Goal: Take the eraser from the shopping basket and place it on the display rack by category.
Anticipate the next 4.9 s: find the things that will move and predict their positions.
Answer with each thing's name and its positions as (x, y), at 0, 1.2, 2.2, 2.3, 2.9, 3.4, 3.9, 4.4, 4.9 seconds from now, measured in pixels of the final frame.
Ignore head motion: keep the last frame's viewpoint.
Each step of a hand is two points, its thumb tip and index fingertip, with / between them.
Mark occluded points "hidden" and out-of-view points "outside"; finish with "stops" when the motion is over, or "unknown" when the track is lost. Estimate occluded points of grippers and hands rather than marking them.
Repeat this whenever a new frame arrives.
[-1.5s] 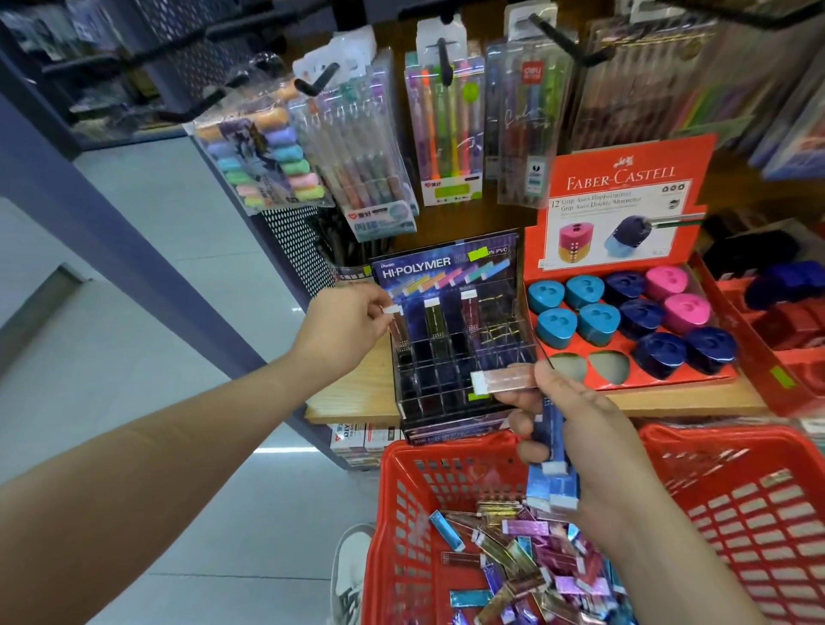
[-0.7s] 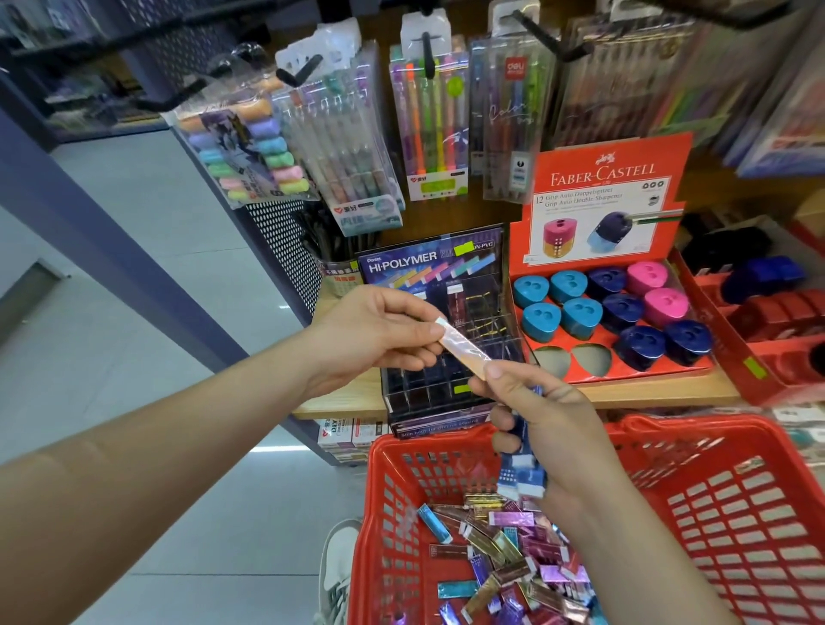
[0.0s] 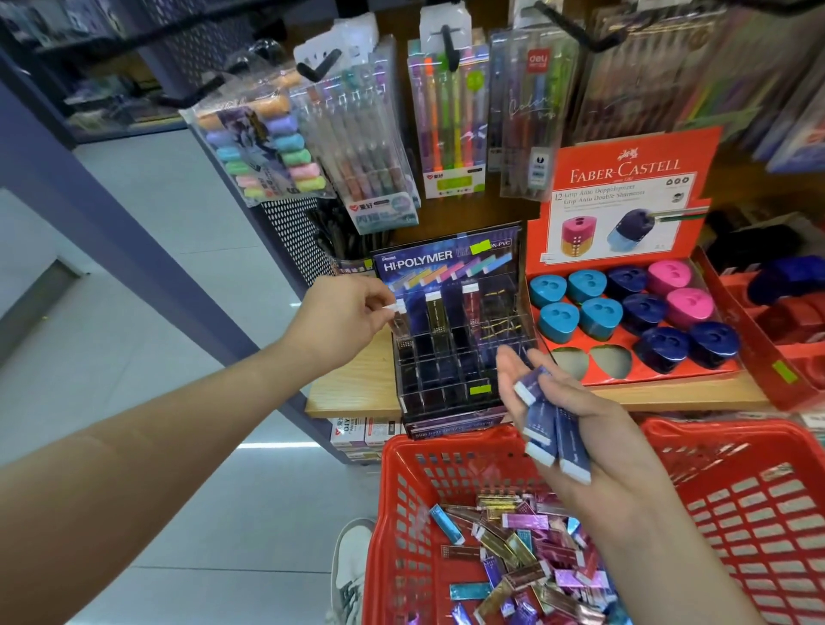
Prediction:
blue eraser: (538, 393) (412, 299) (421, 311) (421, 310) (423, 305) hidden hidden hidden hidden
blue eraser: (539, 420) (564, 424) (545, 404) (553, 399) (528, 364) (489, 394) (414, 311) (416, 308) (417, 314)
blue eraser: (547, 438) (574, 438) (564, 440) (564, 434) (556, 444) (551, 431) (546, 417) (546, 372) (514, 373)
blue eraser: (572, 446) (555, 447) (542, 462) (542, 458) (537, 473) (539, 454) (540, 432) (568, 452) (566, 458)
left hand: (392, 306)/(392, 299) (397, 281)/(400, 276) (424, 283)/(420, 292) (463, 298)/(453, 323) (507, 387)/(504, 384) (488, 359)/(490, 357) (404, 287)/(405, 286) (409, 277)/(410, 275) (418, 292)/(413, 295)
right hand: (532, 367)/(518, 339) (557, 390)/(553, 338) (550, 392)/(540, 346) (554, 390)/(548, 339) (545, 379)/(522, 352) (482, 386)/(482, 393) (582, 431)/(568, 344) (559, 368)/(528, 351) (540, 379)/(525, 363)

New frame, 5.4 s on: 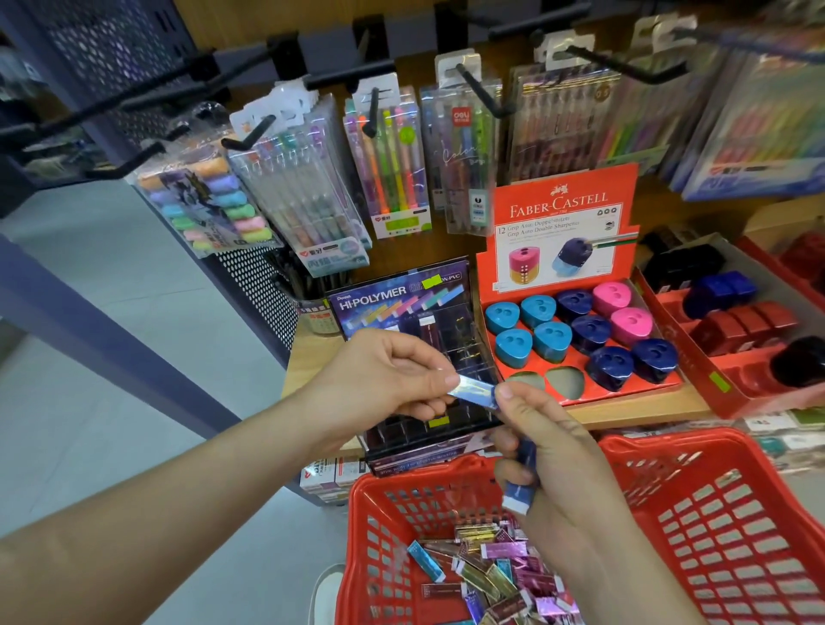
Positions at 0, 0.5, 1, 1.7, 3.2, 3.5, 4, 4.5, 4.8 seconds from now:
blue eraser: (474, 392) (368, 340) (380, 353) hidden hidden hidden hidden hidden hidden
blue eraser: (521, 481) (499, 419) (487, 394) (435, 345) (378, 354) stops
left hand: (453, 382)/(453, 378) (356, 320)/(357, 315) (379, 331)/(377, 328) (413, 331)/(423, 325) (524, 601)/(525, 613) (508, 605)/(491, 527) (508, 613)/(488, 593) outside (557, 555)/(577, 570)
right hand: (486, 396)/(489, 392) (490, 423)/(490, 383) (508, 408)/(502, 390) (490, 398)/(494, 386) (639, 601)/(619, 574) (551, 574)/(572, 536) (533, 614)/(542, 592) (601, 602)/(587, 590) (600, 618)/(576, 575)

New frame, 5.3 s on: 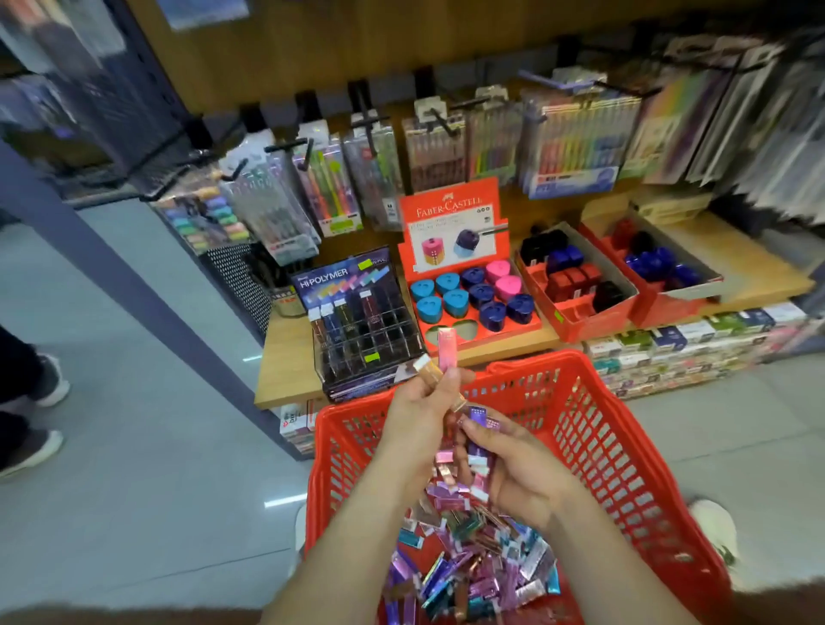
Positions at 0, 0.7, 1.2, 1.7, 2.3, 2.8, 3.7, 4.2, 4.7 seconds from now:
gold eraser: (438, 381) (435, 407) (354, 356) (312, 307) (310, 317) (310, 313) (309, 305) stops
pink eraser: hidden (453, 389) (407, 390) (382, 351) (385, 354) (386, 352) (377, 343) (361, 291) (369, 303)
purple eraser: (477, 434) (479, 390) (421, 381) (397, 351) (401, 357) (402, 352) (406, 333) (437, 350) (433, 336)
left hand: (457, 372)/(475, 382) (449, 392)/(442, 365) (358, 347)/(350, 345) (303, 309)/(300, 305) (313, 313)/(312, 310) (371, 310)/(372, 316) (383, 347)/(383, 330) (353, 275)/(358, 271) (365, 291)/(369, 292)
right hand: (457, 427)/(450, 417) (434, 373)/(426, 360) (378, 366)/(373, 363) (366, 332)/(359, 331) (380, 342)/(374, 327) (399, 317)/(369, 337) (374, 326)/(382, 320) (419, 326)/(412, 326) (425, 312)/(413, 318)

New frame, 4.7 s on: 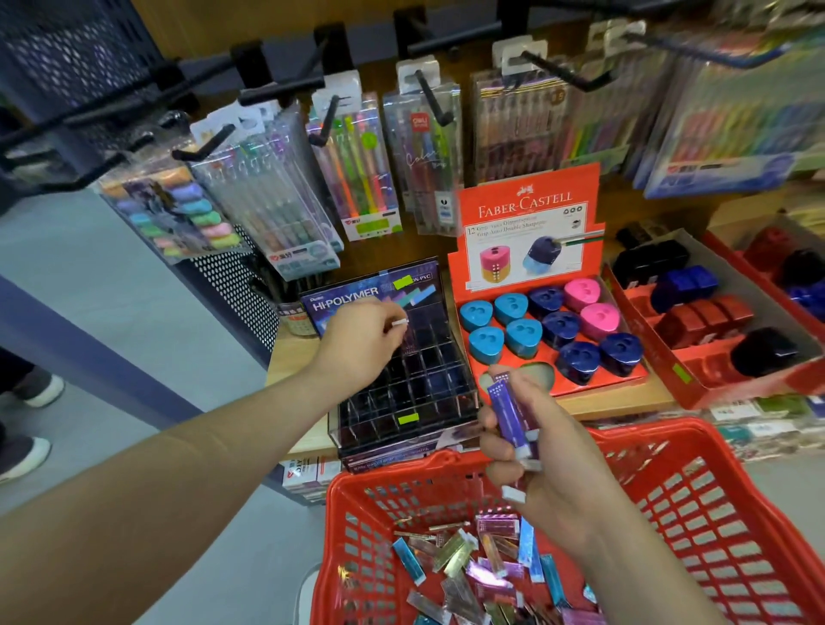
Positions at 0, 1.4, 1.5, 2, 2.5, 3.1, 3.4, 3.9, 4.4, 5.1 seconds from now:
purple eraser: (509, 415) (445, 378) (425, 353) (416, 319) (422, 328) (436, 315) (422, 317) (422, 323) stops
pink eraser: hidden (489, 406) (491, 409) (504, 401) (503, 399) (513, 395) (506, 395) (505, 381) (468, 373) (408, 335)
rose-gold eraser: hidden hidden hidden hidden (529, 399) (538, 400) (535, 405) (538, 393) (508, 396) (514, 398)
pink eraser: hidden (516, 403) (519, 401) (536, 433) (540, 436) (550, 438) (551, 441) (543, 438) (512, 437) (522, 444)
left hand: (402, 319)/(406, 320) (423, 381)/(427, 373) (397, 352)/(403, 343) (409, 299)/(411, 296) (422, 309)/(418, 309) (430, 285)/(431, 283) (419, 287)/(419, 289) (442, 321)/(446, 328) (440, 379)/(441, 375) (402, 318)/(404, 310)
right hand: (500, 377)/(477, 379) (465, 378)/(474, 368) (478, 375)/(476, 370) (501, 396)/(486, 383) (499, 391)/(486, 392) (510, 393)/(494, 392) (501, 406)/(495, 397) (496, 390)/(491, 391) (474, 396)/(472, 393) (505, 397)/(475, 379)

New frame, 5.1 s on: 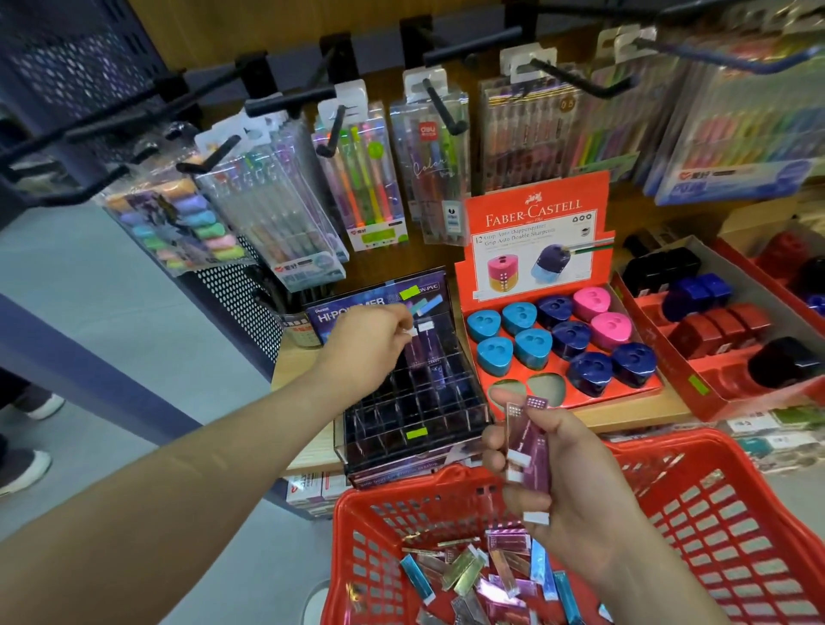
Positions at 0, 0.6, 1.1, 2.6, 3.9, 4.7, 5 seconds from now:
pink eraser: (517, 441) (503, 408) (469, 426) (409, 348) (409, 348) (409, 348) hidden
rose-gold eraser: (528, 413) (535, 415) (514, 404) (496, 408) (340, 377) hidden hidden
pink eraser: (536, 461) (547, 469) (531, 452) (550, 436) (457, 439) (424, 379) (407, 345)
left hand: (409, 329)/(411, 321) (502, 385)/(502, 392) (476, 441)/(483, 385) (468, 384)/(476, 413) (340, 362)/(338, 358) (394, 370)/(405, 364) (396, 330)/(395, 325)
right hand: (518, 411)/(486, 393) (496, 400)/(484, 415) (471, 409)/(466, 399) (486, 420)/(496, 415) (448, 447)/(442, 391) (472, 426)/(467, 415) (495, 430)/(485, 395)

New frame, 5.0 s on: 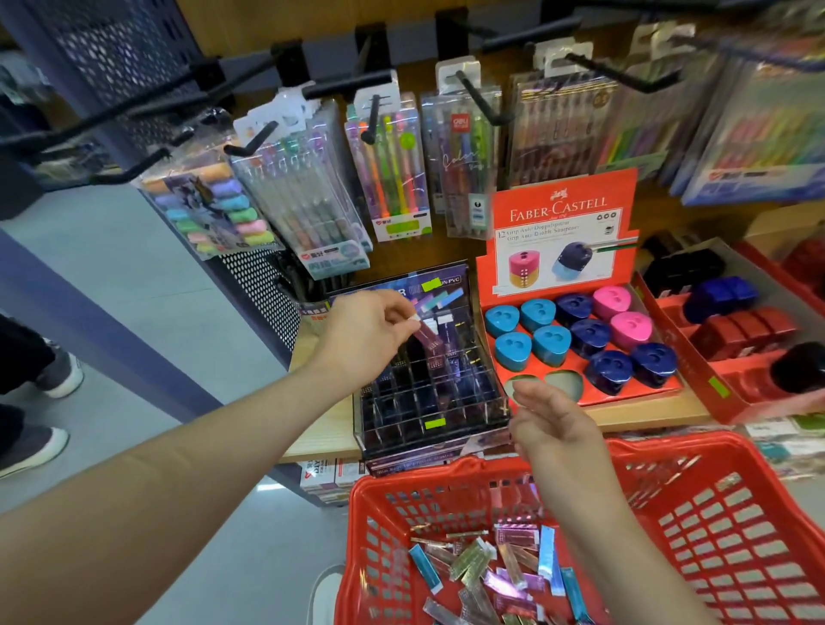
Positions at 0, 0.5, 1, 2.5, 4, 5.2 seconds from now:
handful of assorted erasers: hidden hidden hidden outside (570, 601) (534, 521)
left hand: (418, 321)/(416, 316) (436, 338)/(429, 330) (545, 441)/(544, 447) (500, 594)/(516, 589) (537, 468)/(534, 497) (469, 461)/(461, 474)
right hand: (514, 423)/(507, 387) (508, 421)/(497, 385) (639, 512)/(617, 501) outside/(550, 593) (597, 533)/(527, 571) (519, 524)/(534, 490)

